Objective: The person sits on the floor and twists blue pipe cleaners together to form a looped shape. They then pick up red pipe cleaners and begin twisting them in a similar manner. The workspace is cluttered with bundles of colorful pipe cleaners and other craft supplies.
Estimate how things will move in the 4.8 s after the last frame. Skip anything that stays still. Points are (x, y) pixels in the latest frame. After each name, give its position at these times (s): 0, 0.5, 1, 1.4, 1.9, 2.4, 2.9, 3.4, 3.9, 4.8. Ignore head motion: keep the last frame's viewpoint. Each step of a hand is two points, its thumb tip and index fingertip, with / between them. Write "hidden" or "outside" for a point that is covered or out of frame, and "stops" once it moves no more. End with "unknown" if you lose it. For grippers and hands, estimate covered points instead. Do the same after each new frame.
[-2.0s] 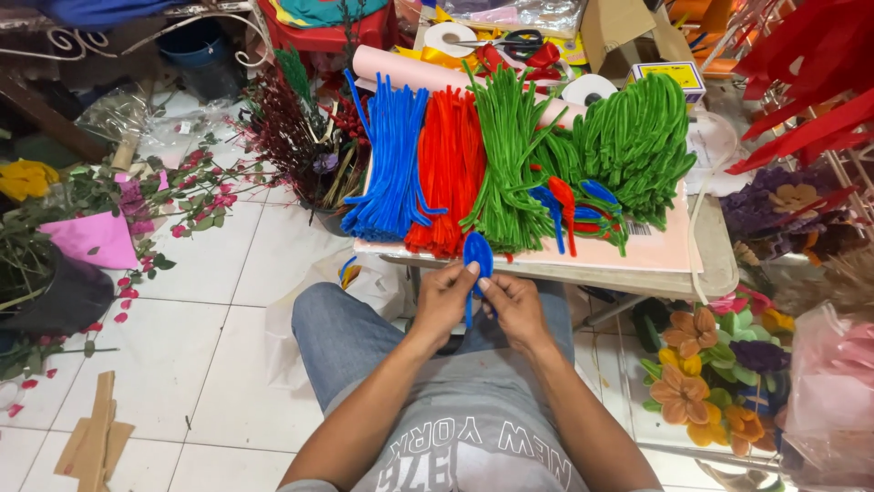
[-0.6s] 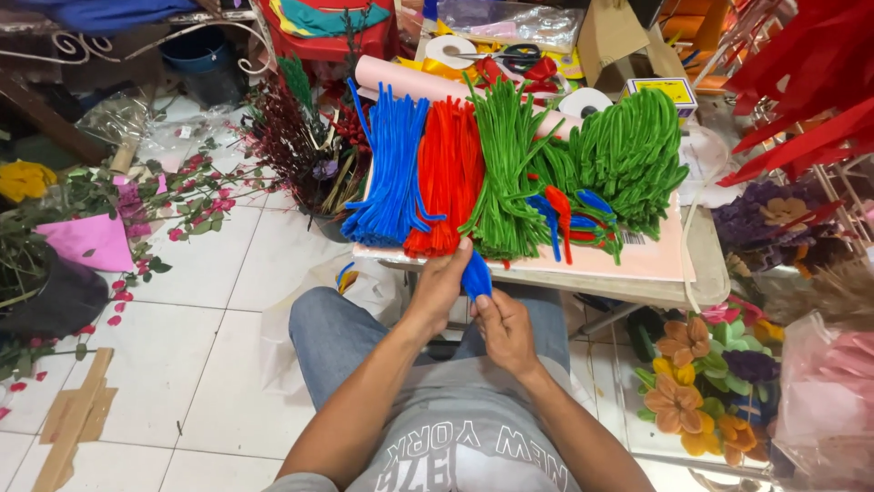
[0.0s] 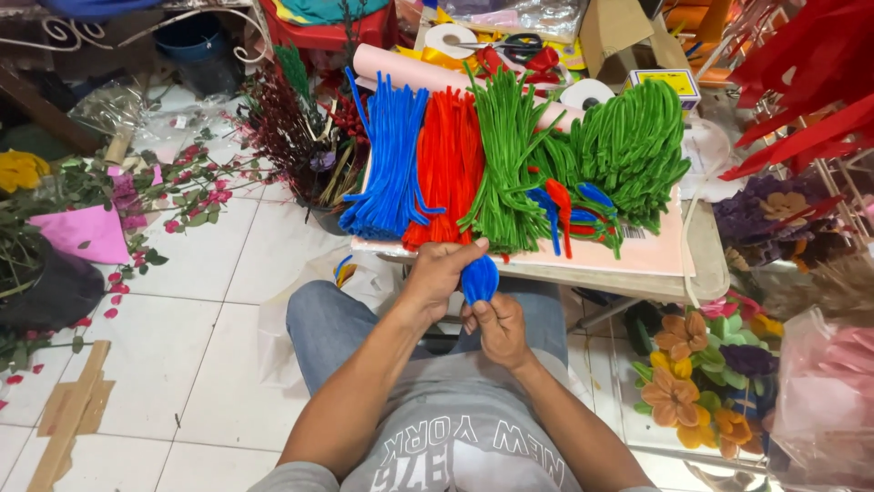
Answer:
blue pipe cleaner loop: (479, 279) (476, 267) (476, 273) (476, 265) (476, 262) (476, 266) (483, 270) (480, 268) (486, 262) (493, 259)
left hand: (490, 241)/(478, 270) (490, 280)/(482, 265) (487, 275)/(482, 263) (487, 268)/(480, 259) (485, 263)/(480, 260) (486, 263)/(480, 263) (480, 268)/(482, 258) (485, 279)/(480, 276) (492, 267)/(489, 271) (489, 285)/(486, 269)
right hand: (479, 298)/(466, 317) (474, 292)/(465, 316) (496, 276)/(484, 273) (491, 279)/(479, 276) (484, 283)/(477, 282) (480, 285)/(479, 286) (488, 284)/(486, 288) (486, 285)/(483, 290) (488, 281)/(480, 278) (492, 278)/(485, 280)

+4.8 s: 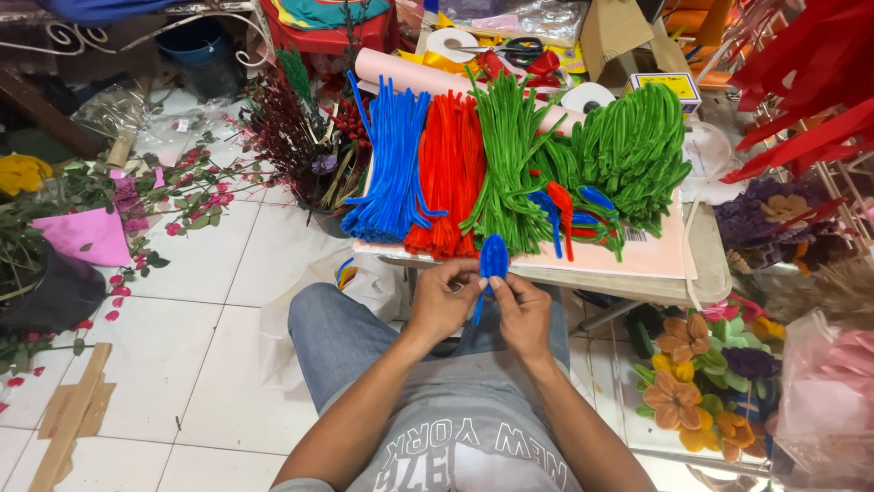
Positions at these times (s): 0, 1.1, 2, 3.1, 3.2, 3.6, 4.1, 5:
blue pipe cleaner loop: (493, 260) (482, 268) (472, 278) (477, 280) (483, 271) (476, 267) (476, 287) (484, 310)
left hand: (489, 286)/(486, 270) (482, 276)/(469, 260) (471, 243)/(470, 263) (481, 254)/(476, 272) (487, 289)/(484, 272) (483, 278)/(477, 265) (468, 250)/(467, 272) (487, 321)/(500, 302)
right hand: (493, 279)/(485, 281) (485, 288)/(475, 309) (478, 294)/(470, 315) (483, 297)/(469, 315) (487, 293)/(473, 310) (479, 294)/(464, 310) (477, 306)/(470, 331) (496, 315)/(504, 340)

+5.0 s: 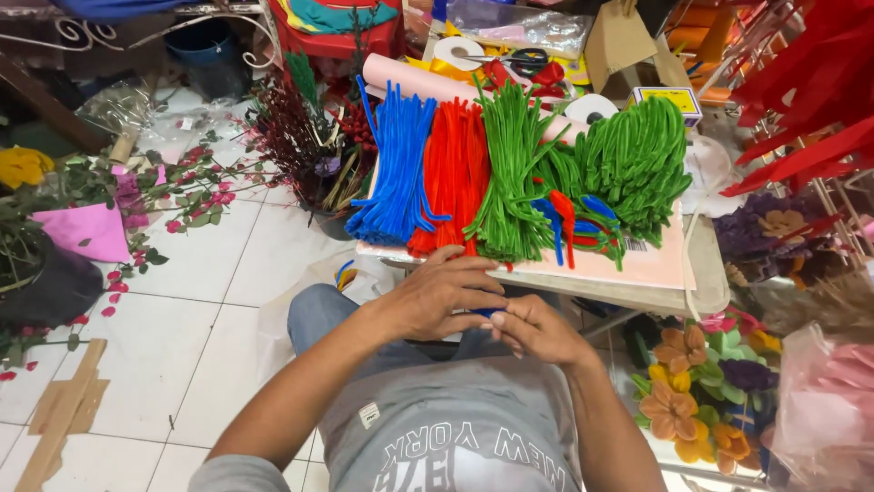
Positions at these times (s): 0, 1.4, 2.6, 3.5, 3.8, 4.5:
blue pipe cleaner loop: (485, 312) (502, 321) (476, 275) (478, 285) (463, 299) (495, 264)
left hand: (488, 323)/(501, 304) (498, 321)/(500, 315) (476, 278)/(476, 271) (479, 292)/(478, 290) (479, 306)/(480, 298) (494, 282)/(501, 282)
right hand: (496, 317)/(504, 342) (516, 301)/(524, 291) (479, 287)/(479, 286) (483, 287)/(480, 279) (486, 298)/(478, 303) (490, 299)/(487, 298)

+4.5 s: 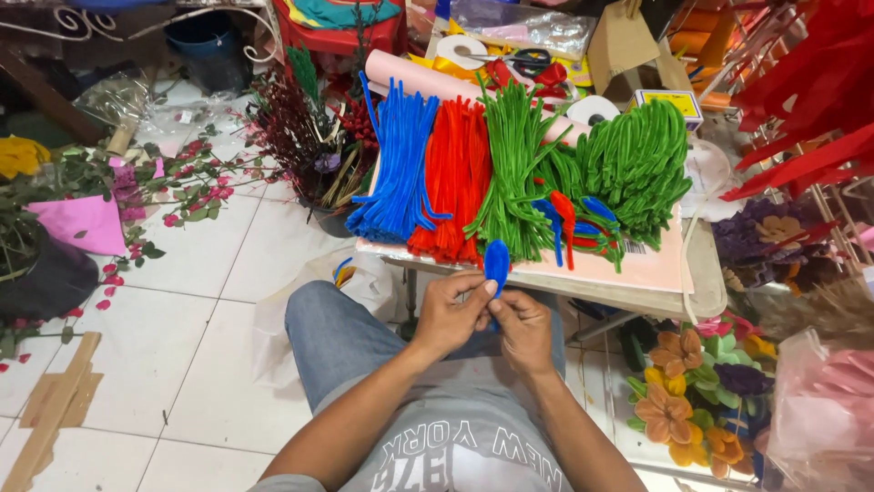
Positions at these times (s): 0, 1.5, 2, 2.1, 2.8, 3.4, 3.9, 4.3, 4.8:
blue pipe cleaner loop: (496, 265) (498, 288) (494, 302) (496, 305) (505, 320) (498, 284) (487, 280) (484, 282) (478, 284)
left hand: (494, 283)/(502, 282) (501, 307)/(494, 298) (488, 301)/(490, 297) (499, 320)/(496, 307) (502, 345)/(495, 349) (482, 319)/(480, 313) (477, 255)/(487, 272) (491, 258)/(491, 266) (468, 256)/(476, 268)
right hand: (490, 300)/(487, 298) (509, 277)/(499, 293) (503, 281)/(502, 298) (503, 283)/(501, 296) (511, 285)/(517, 307) (494, 301)/(488, 301) (491, 302)/(482, 302) (485, 313)/(477, 309) (476, 306)/(466, 303)

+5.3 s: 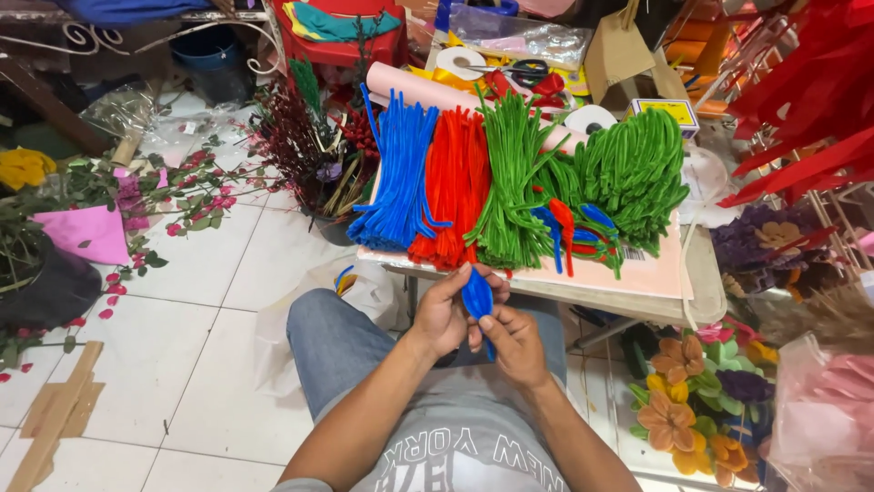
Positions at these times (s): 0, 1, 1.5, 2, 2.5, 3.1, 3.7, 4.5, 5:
blue pipe cleaner loop: (477, 295) (484, 283) (487, 277) (487, 275) (483, 273) (476, 277) (478, 286) (581, 203) (581, 203)
left hand: (468, 264)/(487, 269) (492, 285)/(491, 313) (500, 288)/(499, 318) (484, 269)/(490, 294) (485, 276)/(500, 313) (474, 247)/(476, 267) (476, 259)/(473, 278) (475, 279)/(474, 291) (458, 201)/(450, 202)
right hand: (480, 314)/(473, 326) (482, 320)/(480, 327) (496, 308)/(492, 318) (483, 301)/(478, 313) (495, 298)/(482, 311) (485, 306)/(474, 310) (478, 311)/(468, 306) (592, 237)/(604, 230) (507, 319)/(500, 309)

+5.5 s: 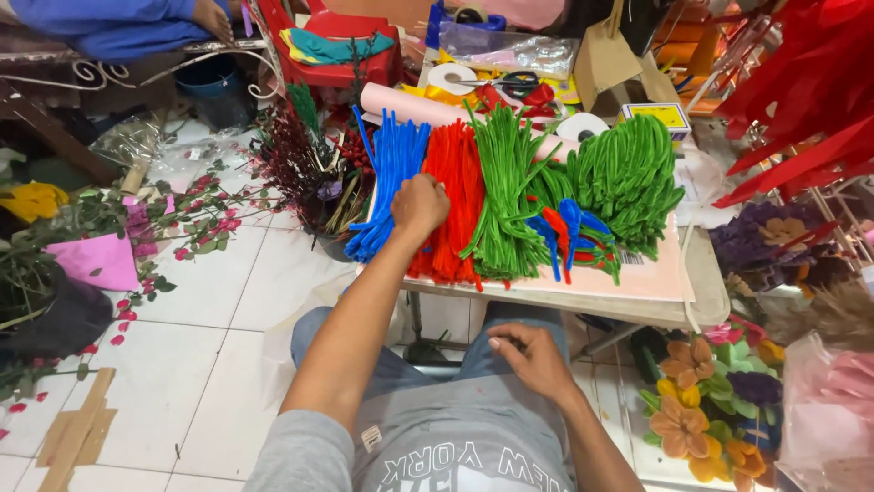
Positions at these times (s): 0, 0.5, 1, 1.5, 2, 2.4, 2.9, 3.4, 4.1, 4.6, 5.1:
small bunch of red pipe cleaners: hidden (434, 168) (448, 231) (464, 240) (520, 298) (504, 332) (482, 327) (483, 303) (474, 334) (465, 310) (473, 318)
left hand: (440, 190)/(438, 191) (437, 197)/(442, 187) (457, 265)/(462, 252) (470, 282)/(476, 265) (464, 339)/(476, 340) (485, 344)/(488, 348) (475, 324)/(470, 326) (468, 315)/(474, 318) (469, 318)/(477, 321) (447, 287)/(448, 288) (447, 295)/(453, 303)
right hand: (495, 345)/(488, 334) (484, 336)/(483, 311) (453, 352)/(466, 316) (450, 372)/(465, 334) (510, 302)/(503, 302) (503, 330)/(497, 324) (483, 334)/(479, 313) (491, 300)/(479, 301) (470, 290)/(458, 282) (484, 321)/(471, 329) (501, 334)/(490, 344)

